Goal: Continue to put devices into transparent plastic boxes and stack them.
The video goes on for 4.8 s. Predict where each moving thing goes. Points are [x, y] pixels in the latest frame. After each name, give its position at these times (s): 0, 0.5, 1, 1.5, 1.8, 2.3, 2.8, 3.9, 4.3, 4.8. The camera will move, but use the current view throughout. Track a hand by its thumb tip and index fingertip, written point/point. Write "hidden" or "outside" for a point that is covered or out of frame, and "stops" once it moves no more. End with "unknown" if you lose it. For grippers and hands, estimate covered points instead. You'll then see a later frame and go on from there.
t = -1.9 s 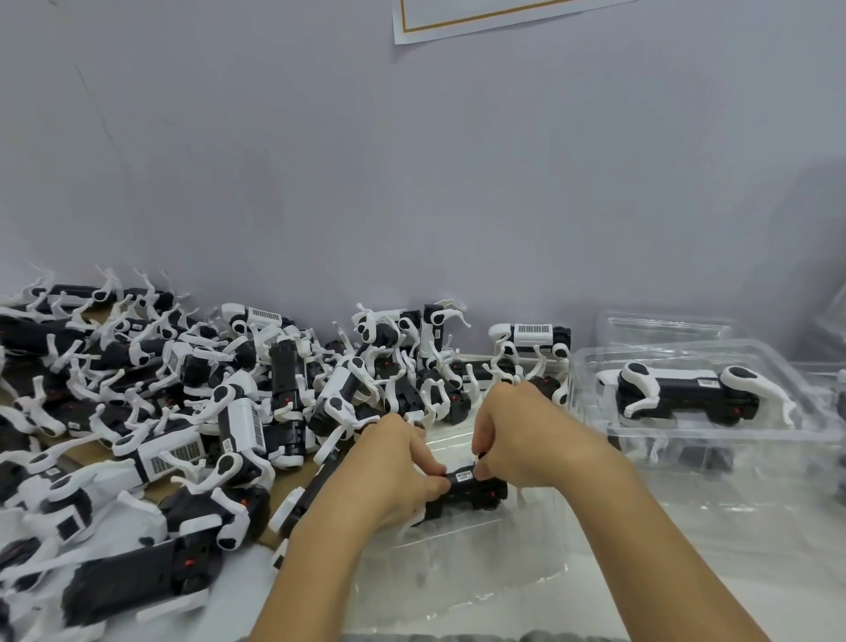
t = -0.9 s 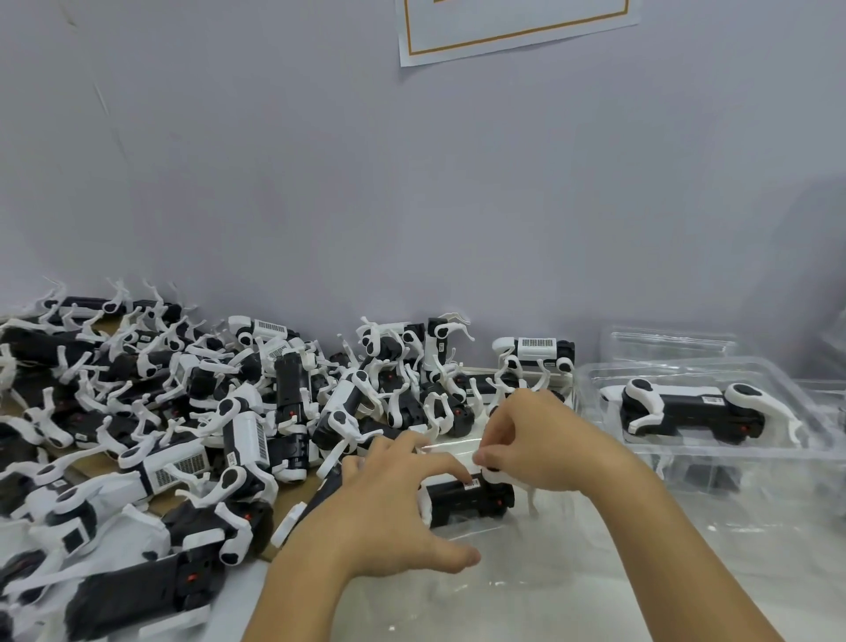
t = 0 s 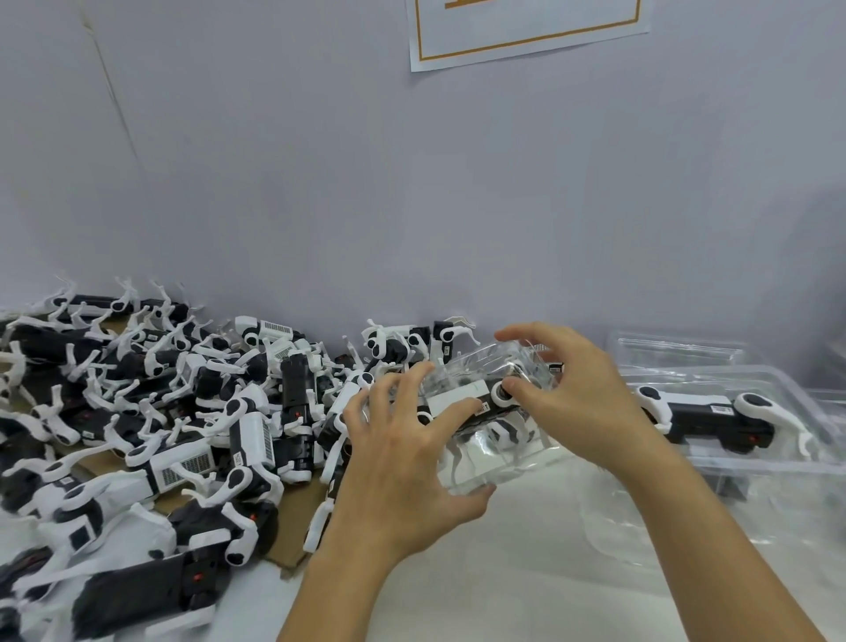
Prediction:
black and white robot dog toy: [469, 408] [467, 408] [433, 360] [435, 359] [434, 359] [429, 361] [437, 362] [458, 469] [492, 483] [506, 489]
clear plastic tray: [486, 417] [476, 409] [431, 373] [425, 371] [425, 371] [426, 368] [427, 369] [467, 489] [497, 504] [510, 512]
left hand: [497, 486]/[476, 410] [502, 480]/[479, 401] [421, 376]/[425, 349] [377, 377]/[426, 359] [376, 378]/[424, 364] [376, 368]/[438, 371] [390, 370]/[434, 366] [468, 527]/[470, 449] [531, 537]/[468, 407] [492, 548]/[458, 415]
right hand: [504, 376]/[491, 334] [508, 351]/[497, 326] [495, 351]/[475, 340] [462, 370]/[463, 368] [462, 372]/[463, 369] [452, 397]/[450, 376] [464, 384]/[464, 372] [595, 294]/[573, 253] [581, 296]/[564, 256] [580, 297]/[563, 256]

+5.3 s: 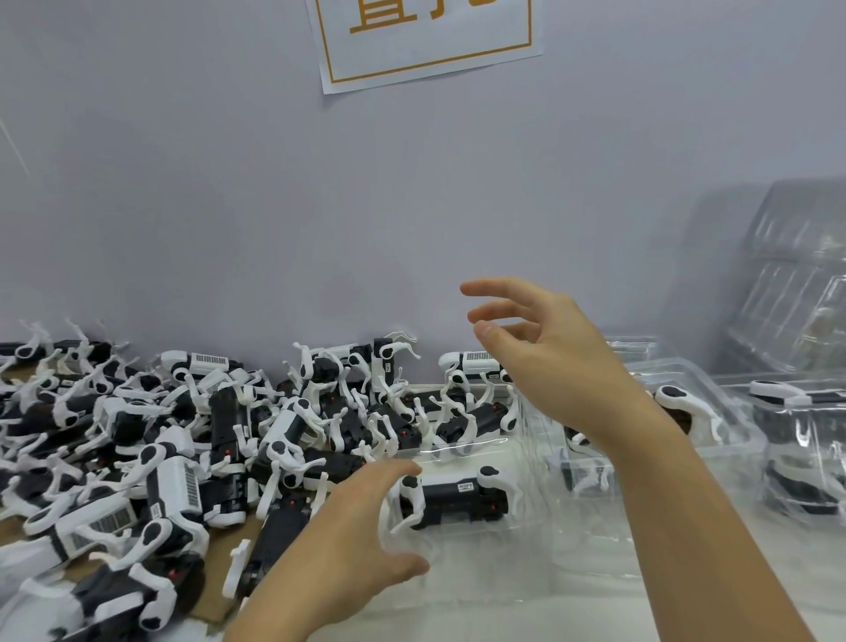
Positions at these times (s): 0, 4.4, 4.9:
black and white robot dog toy: [452, 502] [628, 421] [628, 421]
clear plastic tray: [456, 524] [632, 432] [632, 432]
right hand: [478, 317]/[458, 283] [522, 308]/[500, 288] [527, 310]/[508, 289]

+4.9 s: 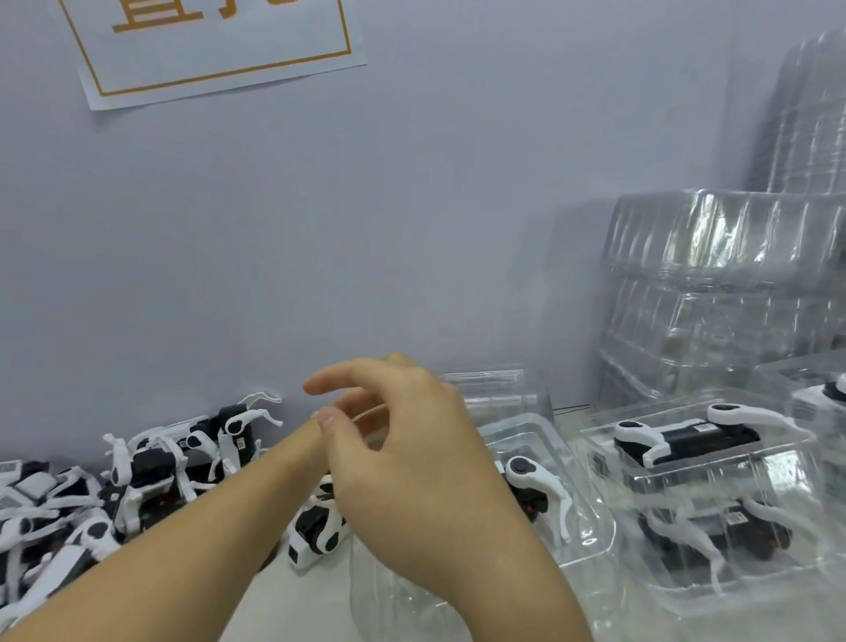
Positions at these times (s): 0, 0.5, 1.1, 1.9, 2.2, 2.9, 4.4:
clear plastic tray: hidden hidden [442, 437] [422, 375] [424, 377] [422, 374] [421, 357]
stack of clear plastic trays: [489, 396] [489, 396] [424, 455] [424, 412] [426, 414] [425, 412] [418, 413]
right hand: [318, 404]/[291, 376] [415, 306]/[375, 287] [397, 416]/[410, 418] [417, 347]/[432, 352] [406, 349]/[424, 359] [417, 343]/[427, 349] [442, 311]/[457, 316]

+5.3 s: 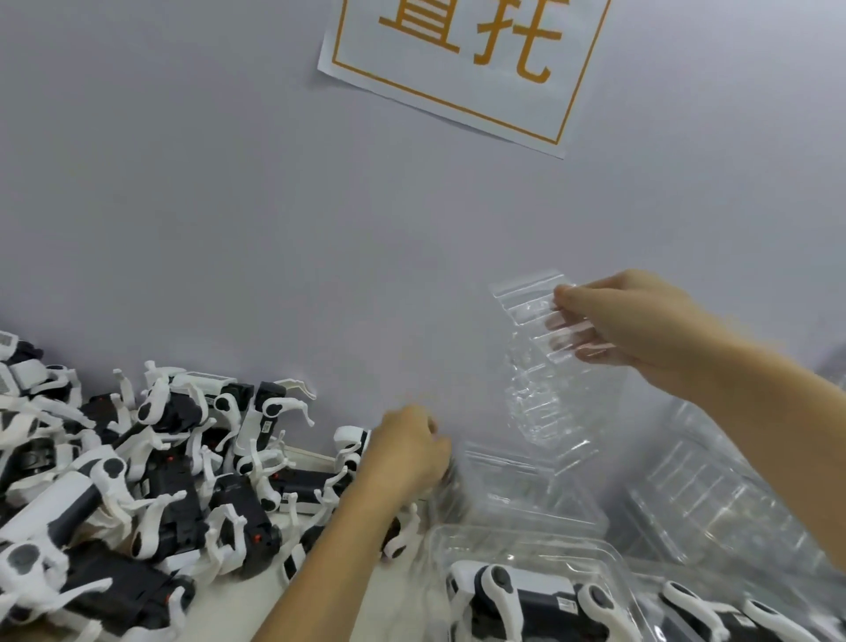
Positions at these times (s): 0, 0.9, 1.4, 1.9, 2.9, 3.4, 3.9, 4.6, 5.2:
clear plastic tray: [558, 371] [176, 624] outside outside outside outside outside stops
black and white robot dog toy: hidden outside outside outside outside outside outside [255, 641] [141, 617]
stack of clear plastic trays: [518, 492] [526, 508] stops
left hand: [438, 433]/[441, 448] [23, 373]/[119, 413] [144, 536]/[162, 573] [174, 580]/[172, 618] [24, 513]/[1, 502] outside [203, 518]/[136, 525] [268, 613]/[303, 522] [102, 479]/[142, 491]
right hand: [554, 294]/[547, 313] outside [291, 523]/[236, 521] [236, 634]/[221, 585] [306, 582]/[242, 587] outside/[173, 599] [165, 609]/[186, 531] [305, 503]/[264, 531] [242, 555]/[298, 462]

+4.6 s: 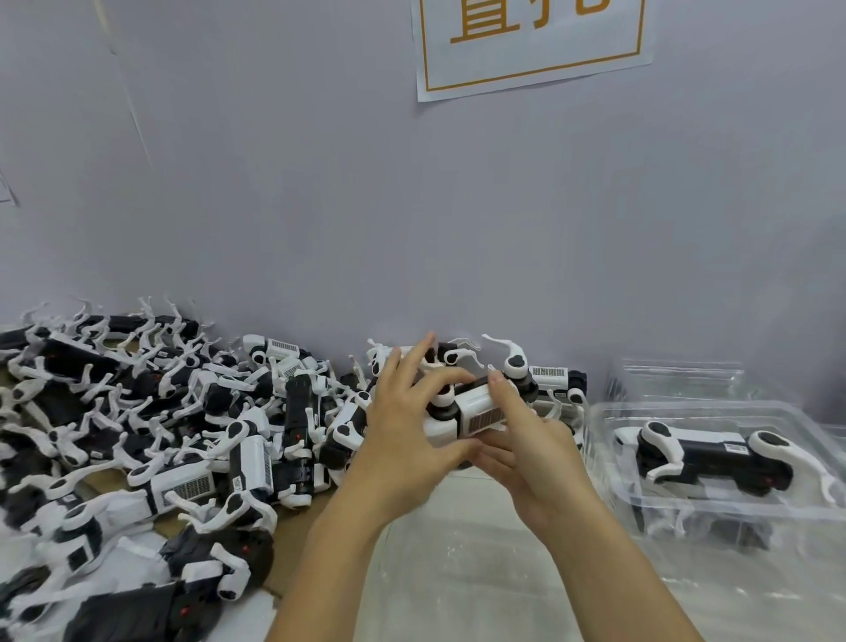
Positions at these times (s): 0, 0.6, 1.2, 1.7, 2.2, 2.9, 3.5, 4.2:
clear plastic tray: [469, 556] [469, 556] [469, 556] [469, 556] [469, 556] [487, 550] [473, 555] [471, 556]
black and white robot dog toy: [472, 408] [421, 379] [467, 388] [447, 406] [469, 409] [480, 463] [460, 496] [455, 495]
left hand: [479, 440]/[485, 381] [376, 374]/[397, 374] [415, 387]/[438, 366] [414, 391]/[414, 365] [446, 388]/[450, 359] [429, 474]/[433, 459] [400, 482]/[406, 478] [395, 483]/[414, 470]
right hand: [485, 375]/[464, 399] [455, 398]/[473, 349] [488, 391]/[496, 377] [470, 408]/[469, 425] [457, 436]/[459, 414] [473, 491]/[485, 479] [448, 524]/[444, 471] [439, 518]/[428, 477]

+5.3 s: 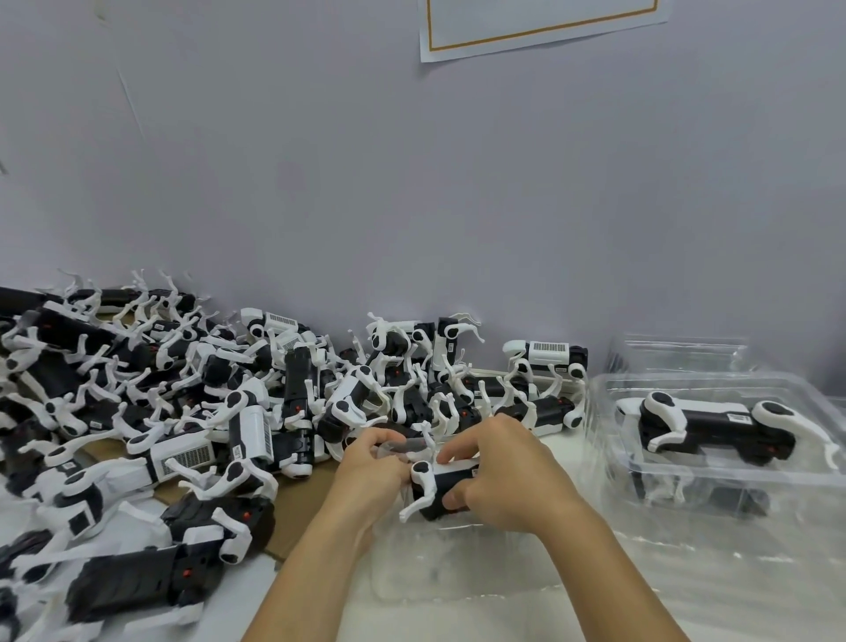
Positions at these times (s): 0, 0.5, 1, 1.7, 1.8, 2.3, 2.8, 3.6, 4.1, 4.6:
left hand: [405, 477]/[410, 445] [435, 484]/[436, 447] [437, 507]/[432, 465] [418, 505]/[415, 464] [419, 503]/[415, 464] [419, 507]/[416, 465] [423, 510]/[415, 468] [475, 483]/[460, 464] [484, 492]/[457, 482] [491, 532]/[468, 466]
right hand: [438, 500]/[435, 453] [437, 501]/[435, 455] [439, 498]/[434, 460] [470, 454]/[479, 456] [472, 459]/[482, 460] [498, 508]/[481, 451] [471, 488]/[477, 456] [468, 455]/[468, 455] [470, 455]/[469, 461] [467, 451]/[464, 448]

